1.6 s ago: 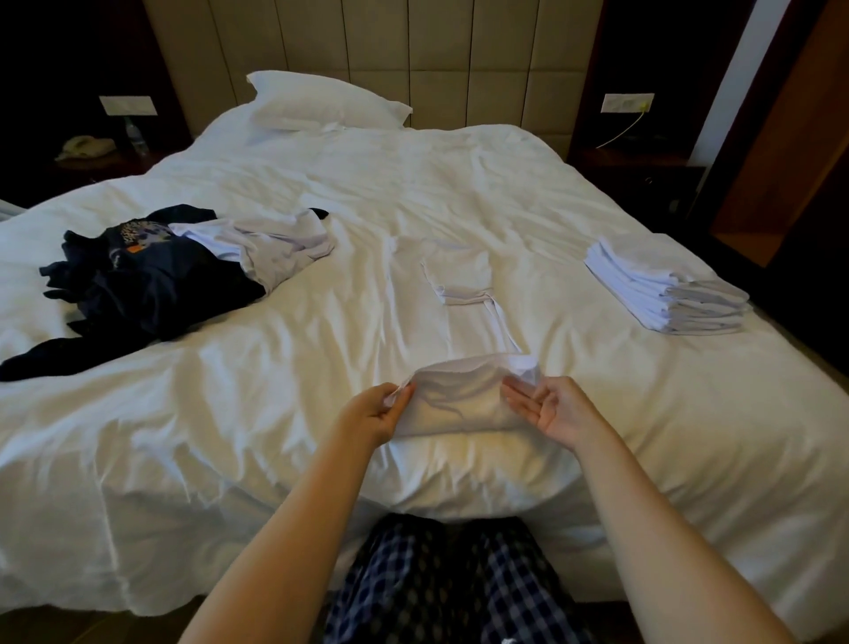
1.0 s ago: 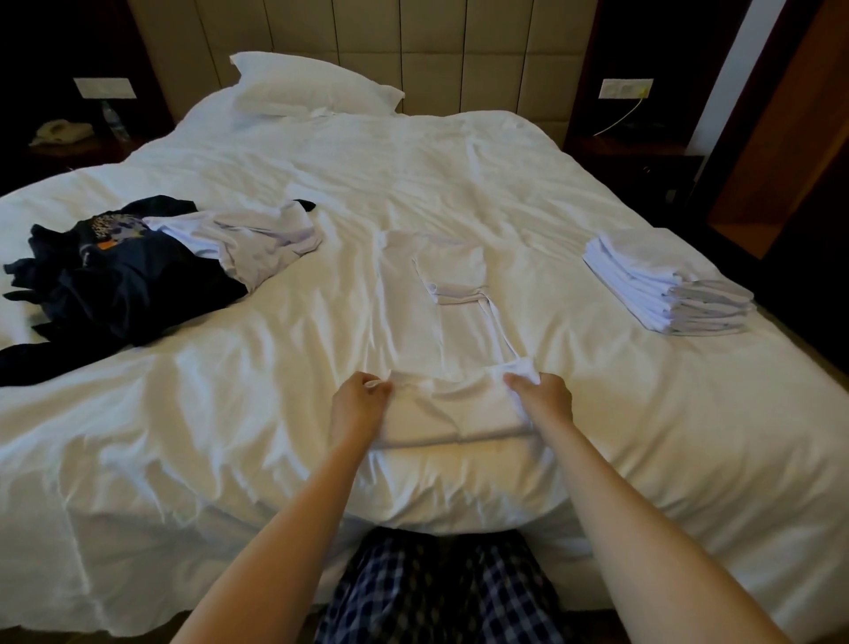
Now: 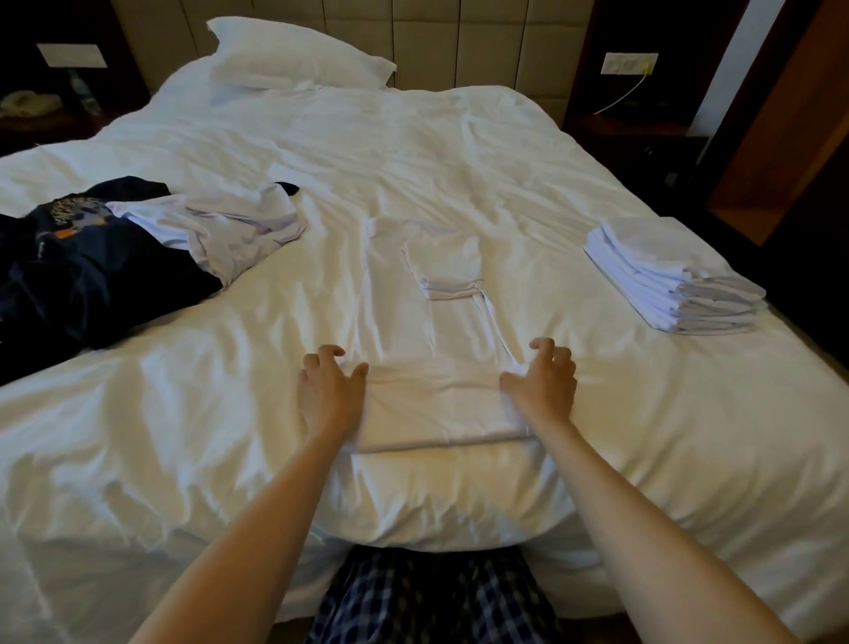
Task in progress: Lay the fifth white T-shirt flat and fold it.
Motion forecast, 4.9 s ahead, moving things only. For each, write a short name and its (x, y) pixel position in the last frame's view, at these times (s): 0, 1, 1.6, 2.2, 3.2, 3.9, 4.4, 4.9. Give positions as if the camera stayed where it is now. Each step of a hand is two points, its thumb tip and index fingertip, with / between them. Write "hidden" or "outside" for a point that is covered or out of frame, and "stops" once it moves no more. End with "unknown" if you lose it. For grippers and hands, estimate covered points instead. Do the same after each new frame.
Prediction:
plain white folded T-shirt: (432, 341) (427, 368) (430, 358) (435, 349) (437, 369) (437, 379) (438, 370) (438, 379)
left hand: (359, 365)/(338, 353) (385, 269)/(373, 283) (394, 234)/(387, 243) (379, 251)/(386, 249) (374, 352)/(379, 346) (379, 287)/(370, 296) (389, 301)/(373, 305) (376, 340)/(376, 332)
right hand: (509, 375)/(531, 349) (461, 276)/(471, 290) (448, 252)/(463, 256) (468, 266)/(468, 250) (489, 347)/(472, 335) (474, 297)/(481, 308) (469, 306)/(473, 302) (497, 347)/(499, 319)

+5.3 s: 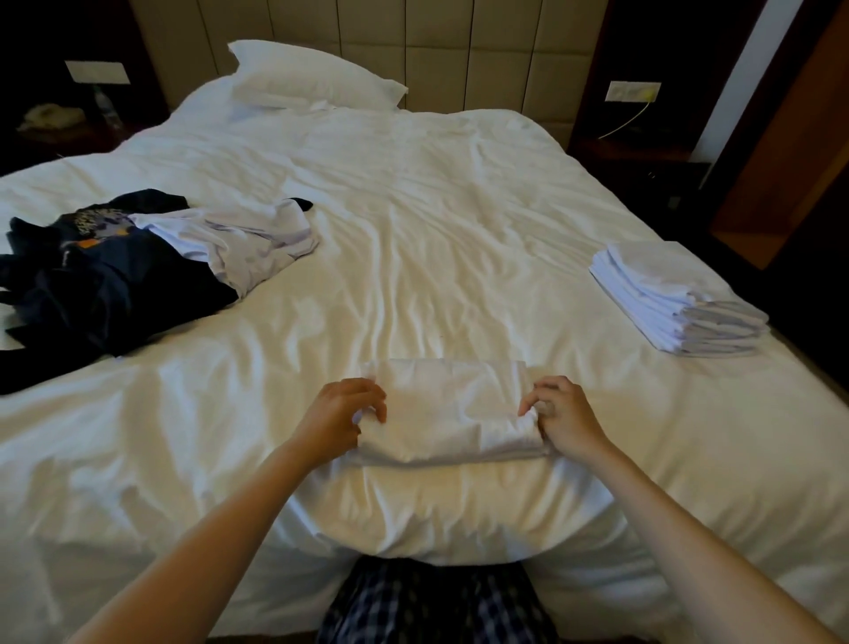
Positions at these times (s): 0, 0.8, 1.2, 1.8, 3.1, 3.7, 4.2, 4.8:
plain white folded T-shirt: (448, 412) (438, 415) (438, 415) (444, 418) (503, 366) (575, 335) (590, 302) (581, 307)
left hand: (342, 429)/(377, 423) (414, 397)/(402, 365) (375, 396)/(354, 368) (381, 425)/(352, 428) (476, 376)/(466, 355) (537, 318)/(535, 307) (561, 287)/(560, 282) (572, 332)/(525, 305)
right hand: (549, 415)/(517, 414) (444, 398)/(459, 368) (491, 392)/(518, 368) (498, 417)/(500, 417) (550, 384)/(546, 373) (610, 346)/(614, 340) (605, 326)/(608, 318) (594, 332)/(605, 333)

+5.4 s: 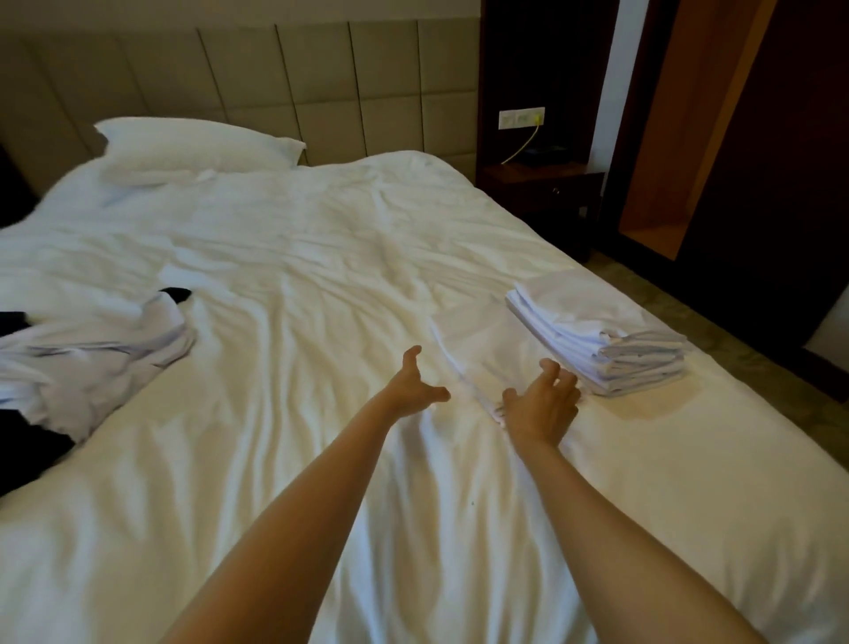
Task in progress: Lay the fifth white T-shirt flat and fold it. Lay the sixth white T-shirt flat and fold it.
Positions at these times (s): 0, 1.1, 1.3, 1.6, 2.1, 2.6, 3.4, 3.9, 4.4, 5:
white Sakura cartoon T-shirt: (90, 359) (90, 359) (90, 359) (90, 359) (90, 359) (118, 350) (183, 413) (201, 418) (314, 412) (339, 451)
left hand: (448, 396)/(416, 347) (202, 443)/(203, 397) (152, 433)/(136, 396) (100, 421)/(75, 403) (115, 418)/(113, 399) (56, 398)/(63, 388) (205, 566)/(191, 582) (169, 505)/(180, 469) (244, 568)/(227, 468) (221, 381)/(204, 430)
right hand: (512, 390)/(543, 364) (276, 425)/(268, 396) (246, 452)/(239, 424) (245, 463)/(236, 443) (246, 463)/(237, 442) (246, 474)/(241, 446) (220, 490)/(183, 457) (237, 440)/(236, 446) (333, 386)/(306, 384) (215, 483)/(243, 416)

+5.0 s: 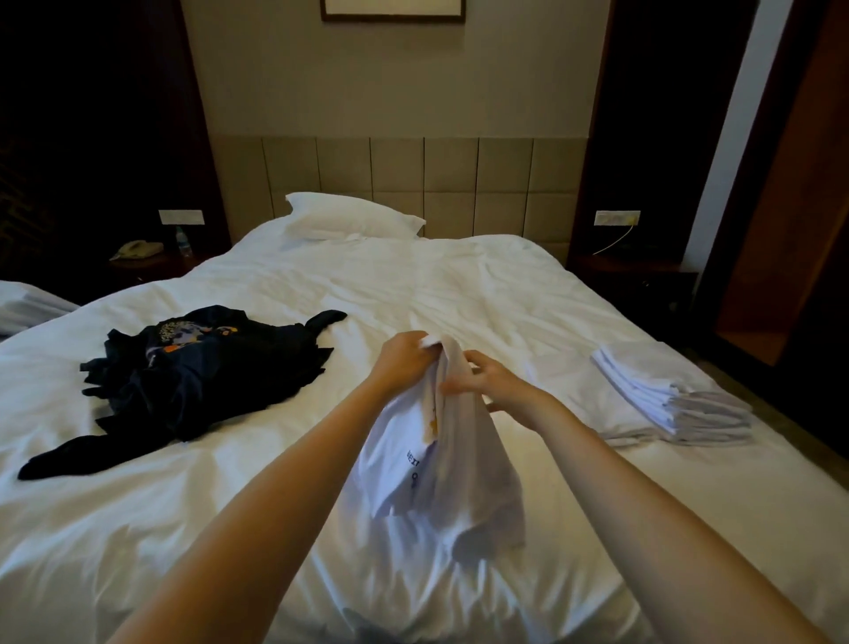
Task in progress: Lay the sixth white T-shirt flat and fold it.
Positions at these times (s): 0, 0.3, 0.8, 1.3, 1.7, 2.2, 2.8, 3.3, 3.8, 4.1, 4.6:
white Sakura cartoon T-shirt: (440, 449) (447, 440) (456, 391) (411, 407) (409, 413) (443, 452) (448, 449) (429, 432) (428, 449) stops
left hand: (438, 343)/(432, 363) (432, 380)/(430, 371) (398, 287)/(406, 278) (402, 274)/(408, 272) (369, 297)/(371, 293) (487, 380)/(487, 339) (441, 360)/(444, 374) (401, 287)/(409, 289) (469, 364)/(462, 322) (444, 341)/(451, 329) (475, 326)/(469, 310)
right hand: (436, 389)/(440, 368) (512, 362)/(505, 358) (536, 300)/(525, 300) (463, 379)/(464, 364) (471, 371)/(463, 383) (494, 333)/(493, 330) (522, 328)/(515, 336) (486, 390)/(496, 373) (474, 336)/(470, 346) (463, 327)/(452, 336) (481, 310)/(458, 320)

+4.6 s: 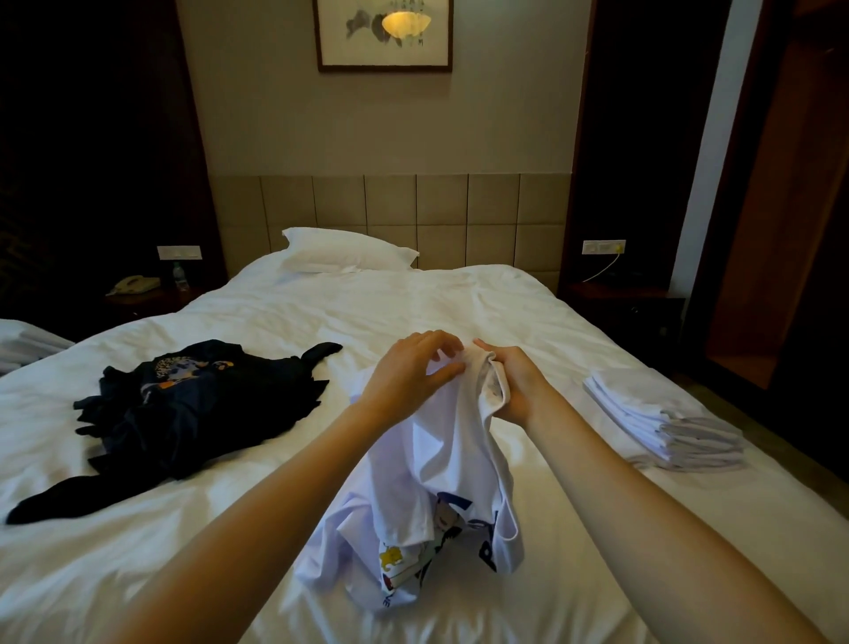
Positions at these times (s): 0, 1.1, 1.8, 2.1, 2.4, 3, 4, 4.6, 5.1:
white Sakura cartoon T-shirt: (422, 481) (436, 473) (406, 470) (411, 462) (418, 452) (432, 455) (424, 404) (452, 341) (467, 329)
left hand: (466, 359)/(460, 344) (452, 306)/(455, 309) (395, 292)/(399, 292) (342, 305)/(349, 299) (325, 307)/(327, 305) (354, 332)/(355, 323) (323, 237)/(323, 250) (332, 120)/(338, 143) (324, 78)/(318, 85)
right hand: (472, 343)/(450, 354) (480, 335)/(477, 343) (494, 477)/(513, 463) (526, 407)/(547, 402) (489, 343)/(507, 330) (505, 360)/(524, 358) (501, 271)/(522, 267) (554, 155)/(582, 168) (541, 111)/(571, 110)

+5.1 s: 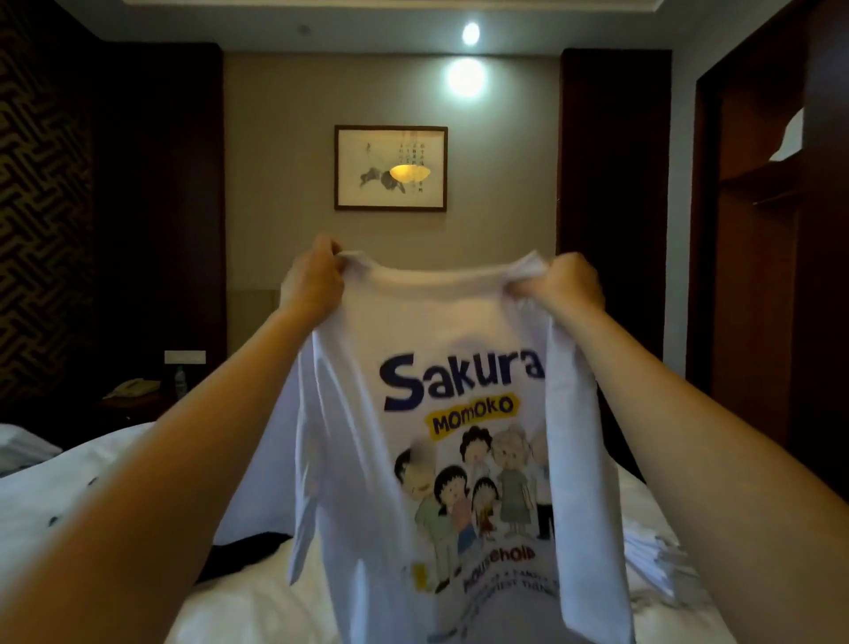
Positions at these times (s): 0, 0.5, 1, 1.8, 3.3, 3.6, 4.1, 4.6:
white Sakura cartoon T-shirt: (451, 451) (426, 529) (418, 562) (441, 597) (450, 610) (447, 603) (456, 592) (444, 581)
left hand: (341, 252)/(336, 254) (335, 356)/(327, 356) (333, 386)/(327, 385) (420, 425)/(432, 445) (467, 434)/(451, 456) (453, 426)/(467, 423) (445, 411)/(459, 415) (429, 391)/(442, 394)
right hand: (505, 277)/(528, 275) (492, 394)/(489, 395) (507, 426)/(510, 420) (444, 425)/(454, 424) (472, 439)/(487, 439) (464, 430)/(494, 442) (490, 471)/(500, 458) (470, 499)/(475, 480)

